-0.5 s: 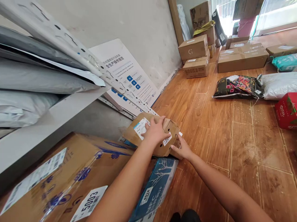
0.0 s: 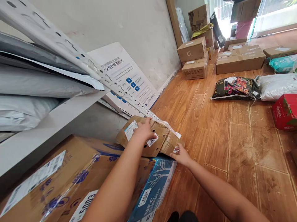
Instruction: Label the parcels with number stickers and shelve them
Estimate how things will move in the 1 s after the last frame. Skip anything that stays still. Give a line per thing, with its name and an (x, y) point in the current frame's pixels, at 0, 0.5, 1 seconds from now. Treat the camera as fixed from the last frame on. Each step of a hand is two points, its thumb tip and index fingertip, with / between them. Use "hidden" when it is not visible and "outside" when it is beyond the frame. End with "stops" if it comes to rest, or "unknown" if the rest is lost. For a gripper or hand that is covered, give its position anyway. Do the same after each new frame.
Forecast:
left hand: (156, 136)/(151, 120) (164, 133)/(159, 119) (169, 127)/(169, 122)

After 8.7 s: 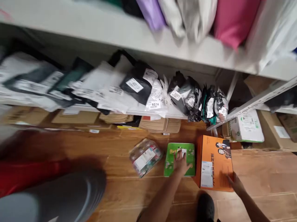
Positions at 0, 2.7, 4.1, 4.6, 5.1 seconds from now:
orange cardboard box: (215, 163) (196, 133) stops
green printed fruit box: (180, 160) (171, 163) (174, 127) stops
left hand: (189, 166)/(186, 153) (158, 176)/(151, 163) (179, 139)/(169, 128) (183, 128)/(170, 120) (172, 131)/(161, 122)
right hand: (226, 175)/(229, 176) (184, 160)/(180, 163) (172, 140)/(179, 135) unknown

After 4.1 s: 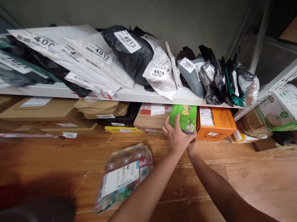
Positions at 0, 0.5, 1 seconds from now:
left hand: (193, 132)/(178, 115) (197, 118)/(178, 107) (183, 120)/(166, 110)

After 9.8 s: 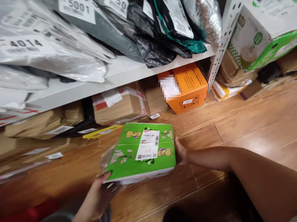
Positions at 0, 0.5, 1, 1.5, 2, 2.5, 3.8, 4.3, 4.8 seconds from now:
green printed fruit box: (143, 152) (139, 156) (135, 161) (159, 142) (173, 121) (150, 107) (145, 101) stops
shrink-wrapped bottle pack: (107, 159) (107, 159) (107, 159) (107, 159) (107, 159) (107, 159) (113, 175) (119, 180) (120, 178)
right hand: (177, 136)/(162, 151) (175, 132)/(163, 152) (161, 154)/(160, 149) (179, 162)/(189, 129) (174, 148)/(186, 128) (151, 127)/(178, 113) (147, 127)/(157, 128) (132, 170)/(136, 165) (142, 174)/(149, 159)

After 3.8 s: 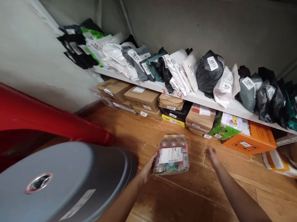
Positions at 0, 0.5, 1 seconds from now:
shrink-wrapped bottle pack: (171, 155) (176, 163) (185, 164)
right hand: (213, 142)/(215, 147) (188, 164)/(185, 162) (200, 174)/(199, 166)

